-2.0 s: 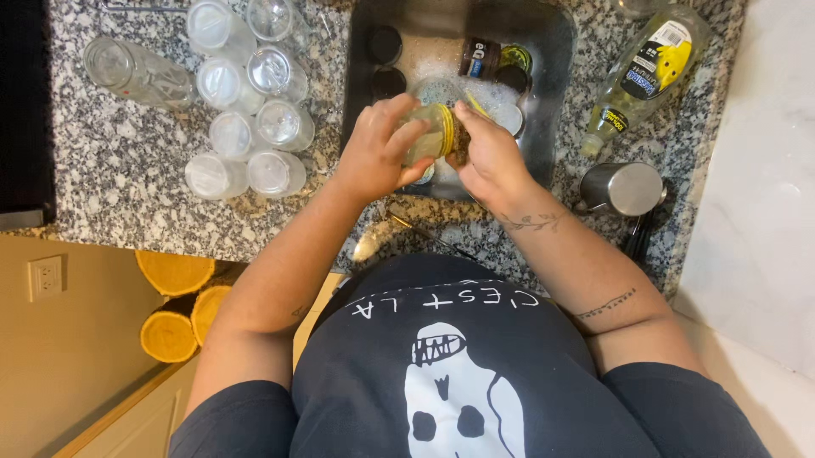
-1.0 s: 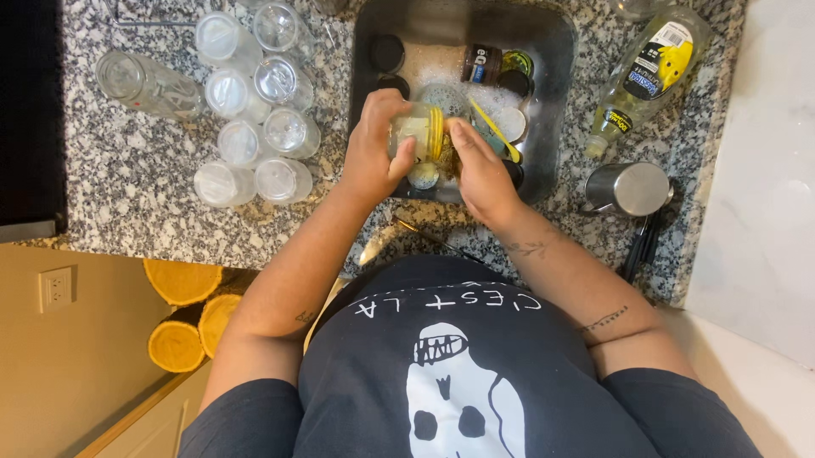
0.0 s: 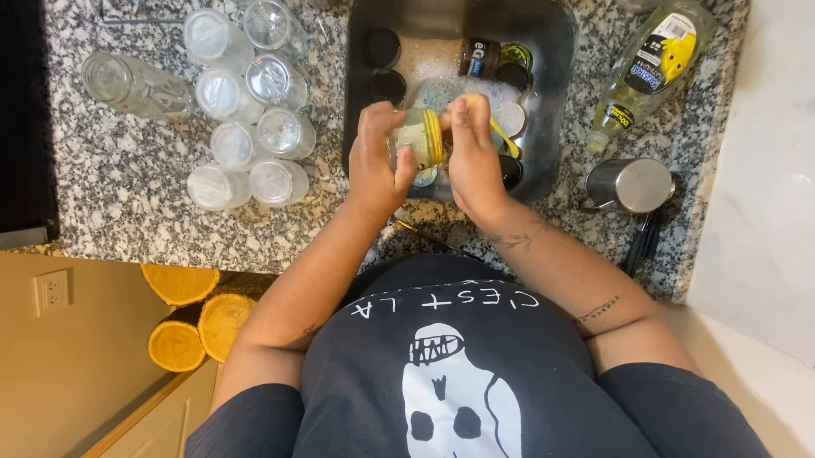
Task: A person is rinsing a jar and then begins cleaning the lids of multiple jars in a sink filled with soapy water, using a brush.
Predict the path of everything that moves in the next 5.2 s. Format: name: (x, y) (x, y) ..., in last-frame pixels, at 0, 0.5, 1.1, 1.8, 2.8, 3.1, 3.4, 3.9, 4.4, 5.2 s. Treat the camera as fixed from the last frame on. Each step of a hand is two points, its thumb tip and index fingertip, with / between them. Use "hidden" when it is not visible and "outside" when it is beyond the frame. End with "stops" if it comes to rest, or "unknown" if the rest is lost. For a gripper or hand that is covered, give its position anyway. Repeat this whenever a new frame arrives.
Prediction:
small glass jar with yellow rim: (416, 139) (422, 141) (425, 131) (423, 127) (425, 134) (435, 114) (463, 94) (468, 100) (476, 110) (455, 139)
brown steel wool scourer: (447, 140) (452, 144) (449, 139) hidden (476, 81) hidden hidden hidden hidden (468, 147)
left hand: (404, 149)/(401, 122) (420, 157)/(411, 127) (419, 143)/(408, 114) (390, 100)/(408, 104) (402, 113)/(442, 133) (410, 94)/(447, 108) (437, 69)/(473, 79) (443, 72)/(487, 87) (456, 81)/(465, 88) (454, 119)/(437, 115)
right hand: (463, 105)/(450, 119) (463, 92)/(443, 104) (471, 81)/(449, 99) (464, 101)/(446, 104) (509, 30)/(488, 52) outside outside outside (521, 23)/(521, 35) (464, 111)/(461, 112)

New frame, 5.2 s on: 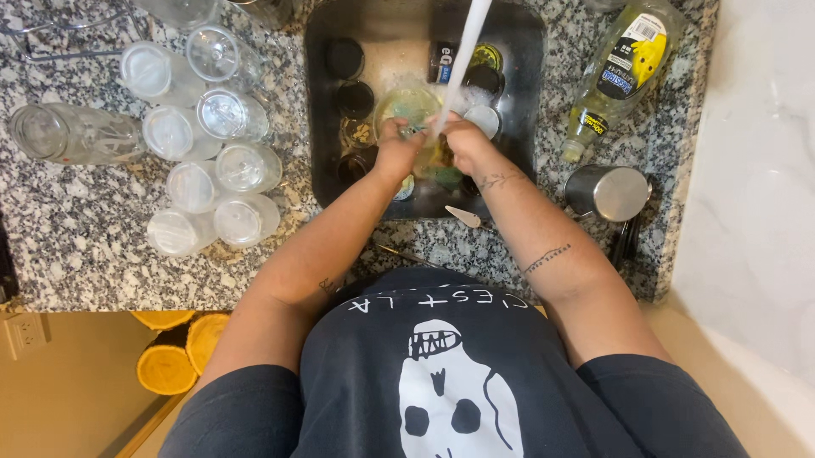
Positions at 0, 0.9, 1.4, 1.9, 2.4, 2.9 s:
small glass jar with yellow rim: (428, 148) (433, 144) (391, 131) (384, 132) (376, 137) (376, 143)
brown steel wool scourer: (442, 153) (461, 151) (447, 138) (418, 155) (403, 159) (399, 164)
left hand: (425, 128)/(407, 123) (428, 122)/(412, 130) (381, 122)/(371, 120) (378, 120)/(365, 106) (366, 124)/(356, 104) (365, 132)/(355, 116)
right hand: (435, 116)/(432, 116) (451, 123)/(453, 121) (444, 122)/(442, 114) (402, 151)/(402, 136) (392, 156)/(389, 144) (390, 163)/(385, 156)

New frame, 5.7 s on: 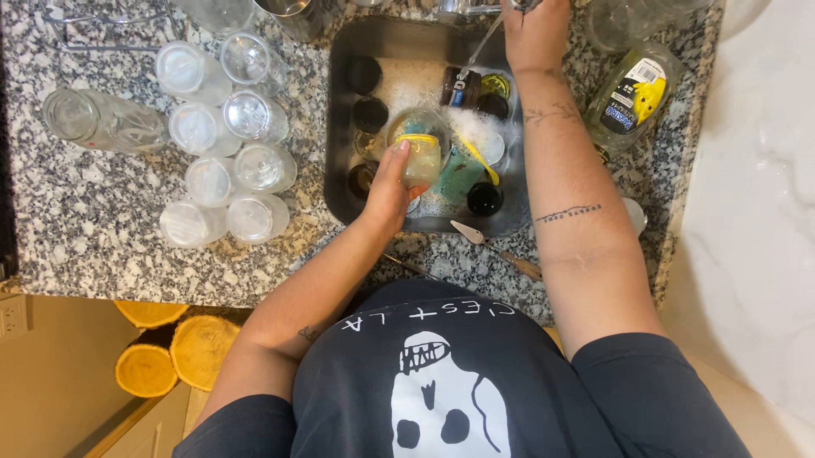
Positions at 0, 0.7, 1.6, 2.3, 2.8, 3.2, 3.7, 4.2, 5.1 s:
small glass jar with yellow rim: (418, 156) (412, 151) (415, 169) (414, 176) (419, 171) (412, 159) (411, 174) (410, 177) (404, 180)
brown steel wool scourer: hidden (462, 97) (415, 203) (439, 203) (457, 174) (470, 171) (436, 180) stops
left hand: (402, 144)/(413, 141) (382, 136)/(400, 128) (406, 148)/(406, 140) (397, 149)/(409, 141) (379, 139)/(417, 137) (374, 145)/(394, 124) (402, 163)/(411, 138) (401, 169)/(406, 144) (400, 172)/(405, 147)
right hand: outside (465, 94)/(468, 76) (423, 184)/(417, 182) (424, 188)/(425, 183) (442, 166)/(442, 161) (467, 161)/(477, 150) (430, 177)/(421, 167) (430, 177)/(422, 167) (424, 172)/(418, 164)

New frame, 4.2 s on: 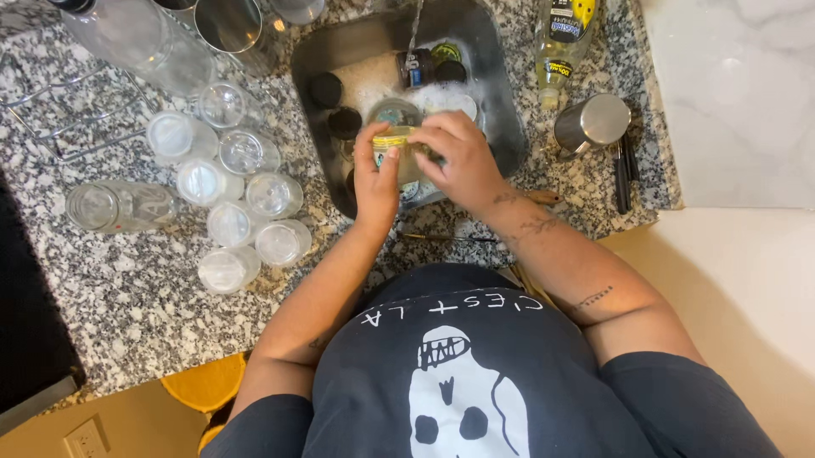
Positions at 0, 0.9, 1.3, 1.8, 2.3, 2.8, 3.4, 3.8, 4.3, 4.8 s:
brown steel wool scourer: (429, 151) (428, 145) (418, 146) (440, 140) (450, 138) (429, 154) (434, 137) (411, 152) (417, 161) (427, 163)
left hand: (390, 150)/(386, 127) (392, 152)/(387, 128) (389, 152)/(385, 130) (383, 150)/(381, 125) (366, 133)/(388, 111) (383, 138)/(386, 121) (373, 134)/(375, 114) (370, 138)/(375, 123) (361, 134)/(379, 127) (356, 139)/(377, 127)
right hand: (419, 145)/(409, 137) (413, 141)/(405, 136) (409, 142)/(400, 136) (424, 137)/(424, 130) (440, 129)/(449, 116) (410, 146)/(408, 141) (409, 136)/(406, 132) (400, 143)/(400, 141) (404, 150)/(403, 150) (417, 147)/(413, 148)

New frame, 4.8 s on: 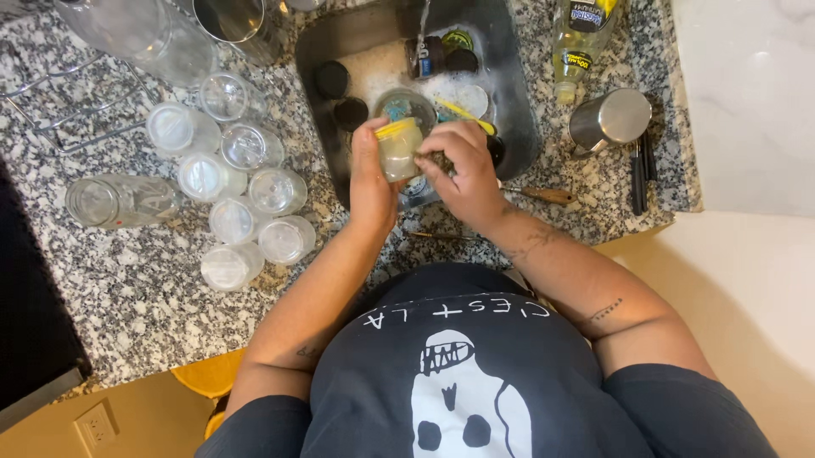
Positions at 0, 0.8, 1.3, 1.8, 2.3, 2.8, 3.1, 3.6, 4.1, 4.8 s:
small glass jar with yellow rim: (400, 149) (405, 149) (405, 161) (405, 161) (407, 164) (404, 165) (411, 168) (407, 165) (409, 163) (418, 153)
brown steel wool scourer: (437, 162) (464, 126) (431, 165) (424, 163) (438, 142) (442, 148) (441, 142) (426, 184) (433, 155) (492, 132)
left hand: (362, 135)/(385, 122) (355, 134)/(408, 120) (380, 148)/(400, 131) (377, 143)/(401, 123) (374, 150)/(405, 133) (365, 148)/(411, 142) (378, 151)/(407, 140) (387, 149)/(409, 150) (387, 147)/(404, 143) (374, 138)/(415, 116)
right hand: (426, 145)/(422, 145) (454, 119)/(460, 101) (416, 147)/(410, 142) (404, 148)/(399, 145) (412, 146)/(408, 142) (416, 155)/(412, 149) (416, 146)/(410, 139) (412, 179)/(407, 171) (415, 156)/(411, 151) (484, 132)/(489, 106)

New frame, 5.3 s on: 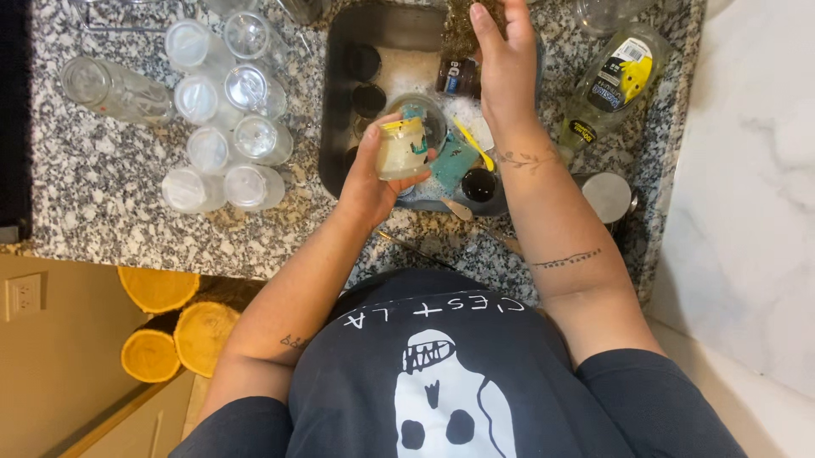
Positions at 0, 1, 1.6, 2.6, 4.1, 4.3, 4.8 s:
small glass jar with yellow rim: (402, 148) (399, 131) (390, 146) (391, 151) (384, 152) (383, 152) (392, 158)
brown steel wool scourer: (469, 25) (429, 143) (434, 149) (397, 162) (408, 152) (415, 152) (445, 118)
left hand: (374, 125)/(402, 116) (368, 107)/(383, 99) (360, 122)/(381, 116) (363, 131)/(374, 121) (378, 135)/(375, 115) (376, 136)/(373, 115) (359, 135)/(389, 127)
right hand: (477, 11)/outside (410, 136)/(407, 123) (417, 143)/(411, 135) (389, 153)/(379, 146) (400, 150)/(393, 144) (403, 150)/(396, 142) (434, 113)/(436, 102)

